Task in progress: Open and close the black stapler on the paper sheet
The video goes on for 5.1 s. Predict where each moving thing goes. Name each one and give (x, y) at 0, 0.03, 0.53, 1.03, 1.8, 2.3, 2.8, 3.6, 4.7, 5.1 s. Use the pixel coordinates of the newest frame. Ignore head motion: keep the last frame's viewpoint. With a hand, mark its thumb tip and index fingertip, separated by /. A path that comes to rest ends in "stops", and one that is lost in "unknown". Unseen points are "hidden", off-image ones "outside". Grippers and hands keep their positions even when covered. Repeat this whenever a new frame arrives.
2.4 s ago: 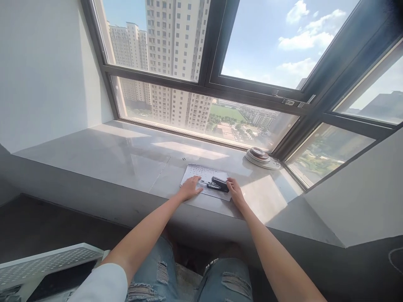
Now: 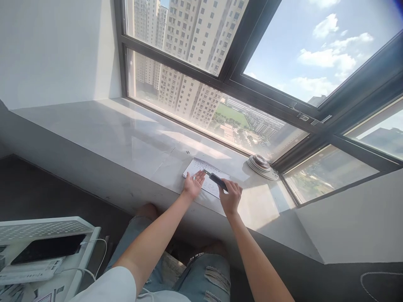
small staple strip: hidden hidden (193, 178) (209, 187) (241, 206) (247, 176) hidden hidden (241, 175) (241, 175)
small staple strip: (188, 152) (188, 152) (188, 152) (188, 152) (188, 152) (188, 152) (188, 152) (188, 152) (190, 152) (199, 145)
left hand: (188, 171)/(201, 169) (188, 171)/(201, 169) (193, 172)/(201, 168) (207, 191)/(219, 195) (190, 224)/(194, 225) unknown
right hand: (221, 185)/(220, 179) (222, 184)/(222, 179) (218, 182)/(222, 179) (206, 205)/(204, 202) (240, 209)/(238, 206) (245, 180)/(242, 177) (241, 181)/(241, 178) (238, 167)/(239, 172) (216, 178)/(224, 176) (230, 165)/(227, 172)

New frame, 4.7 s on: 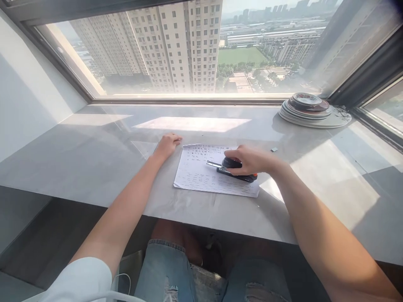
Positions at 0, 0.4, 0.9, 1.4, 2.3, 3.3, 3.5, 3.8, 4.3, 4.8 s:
small staple strip: (181, 140) (184, 127) hidden hidden (220, 158) (219, 160) (219, 160) hidden hidden hidden
left hand: (179, 141)/(183, 140) (185, 118)/(187, 120) (215, 150)/(220, 151) (215, 152)/(225, 148) (218, 164)/(220, 160) (219, 164)/(219, 162) (218, 163)/(216, 163) (207, 157)/(218, 155) (205, 159)/(217, 156) (214, 158)/(217, 154)
right hand: (227, 172)/(240, 165) (245, 143)/(244, 153) (245, 161)/(249, 158) (240, 173)/(240, 159) (248, 134)/(262, 140) (238, 141)/(251, 145) (239, 141)/(252, 145) (239, 141)/(252, 145) (261, 175)/(248, 163) (248, 172)/(240, 159)

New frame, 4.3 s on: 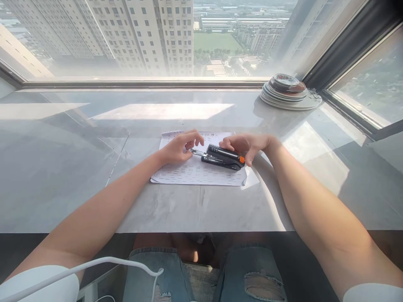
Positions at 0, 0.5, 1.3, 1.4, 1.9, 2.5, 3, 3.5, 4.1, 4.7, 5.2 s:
black stapler: (224, 157) (223, 155) (222, 154) (223, 154) (223, 155) (222, 155) (220, 154) (224, 164) (288, 185) (279, 172) (261, 167)
handwritten paper sheet: (199, 160) (199, 160) (199, 160) (199, 160) (199, 160) (199, 160) (199, 160) (185, 171) (252, 190) (245, 172) (231, 171)
small staple strip: (259, 135) (259, 135) (259, 135) (259, 135) (259, 135) (259, 135) (259, 135) (259, 135) (259, 135) (259, 135) (222, 132)
left hand: (188, 152)/(201, 148) (198, 151)/(201, 146) (202, 152)/(198, 147) (202, 152)/(199, 149) (202, 152)/(193, 153) (205, 153)/(193, 153) (162, 107)/(163, 125) (158, 110)/(153, 126) (165, 117)/(156, 127) (165, 117)/(156, 127) (160, 112)/(153, 126)
right hand: (252, 165)/(237, 152) (238, 162)/(227, 148) (220, 158)/(226, 146) (220, 158)/(225, 146) (218, 157)/(226, 145) (219, 157)/(225, 146) (207, 140)/(206, 139) (210, 154)/(207, 154) (273, 163)/(266, 169) (260, 150)/(256, 136) (243, 147)/(237, 134)

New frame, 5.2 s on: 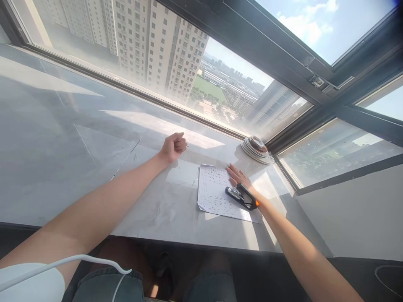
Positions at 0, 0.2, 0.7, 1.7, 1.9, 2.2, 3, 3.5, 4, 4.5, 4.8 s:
black stapler: (242, 196) (220, 182) (188, 173) (238, 177) (238, 177) (238, 177) (227, 182) (211, 181) stops
handwritten paper sheet: (226, 194) (203, 180) (172, 178) (240, 177) (240, 177) (240, 177) (240, 177) (221, 178) (209, 181) (214, 181) (213, 180)
small staple strip: (216, 162) (205, 158) (177, 146) stops
left hand: (185, 135)/(172, 142) (176, 130)/(165, 138) (148, 118)/(139, 128) (203, 165)/(188, 162) (202, 172)/(186, 164) (199, 173)/(183, 164) (199, 175)/(190, 176) (170, 124)/(157, 135) (170, 125)/(158, 135) (183, 134)/(169, 142) (199, 176)/(185, 164)
right hand: (230, 178)/(226, 167) (208, 167)/(206, 156) (177, 160)/(175, 146) (225, 159)/(226, 167) (224, 170)/(234, 172) (232, 176)/(237, 179) (223, 188)/(232, 175) (208, 181)/(214, 174) (210, 175)/(218, 178) (223, 177)/(232, 179) (224, 178)/(228, 180)

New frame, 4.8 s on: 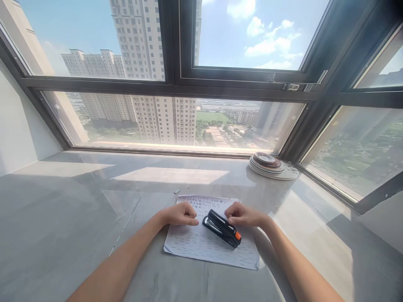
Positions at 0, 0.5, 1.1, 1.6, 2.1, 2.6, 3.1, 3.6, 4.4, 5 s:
black stapler: (222, 228) (223, 227) (217, 217) (217, 217) (218, 219) (219, 217) (219, 217) (218, 212) stops
left hand: (199, 226)/(182, 215) (198, 232)/(182, 220) (197, 227)/(180, 216) (196, 219)/(178, 212) (195, 202)/(180, 207) (188, 201)/(185, 202) (188, 203)/(191, 201) (195, 195)/(198, 201) (196, 198)/(202, 201) (196, 198)/(202, 201)
right hand: (229, 222)/(239, 221) (227, 235)/(221, 219) (217, 225)/(213, 212) (220, 229)/(213, 213) (225, 229)/(214, 211) (228, 221)/(215, 209) (228, 227)/(213, 209) (224, 218)/(212, 203) (233, 209)/(219, 200) (236, 211)/(216, 202)

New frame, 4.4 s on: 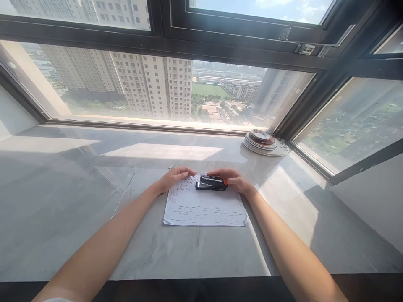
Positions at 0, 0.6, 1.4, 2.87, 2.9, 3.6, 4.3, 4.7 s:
right hand: (225, 182)/(211, 174) (227, 184)/(209, 176) (226, 183)/(211, 176) (227, 184)/(215, 174) (227, 184)/(215, 174) (227, 184)/(213, 174) (215, 193)/(206, 181) (215, 189)/(210, 183)

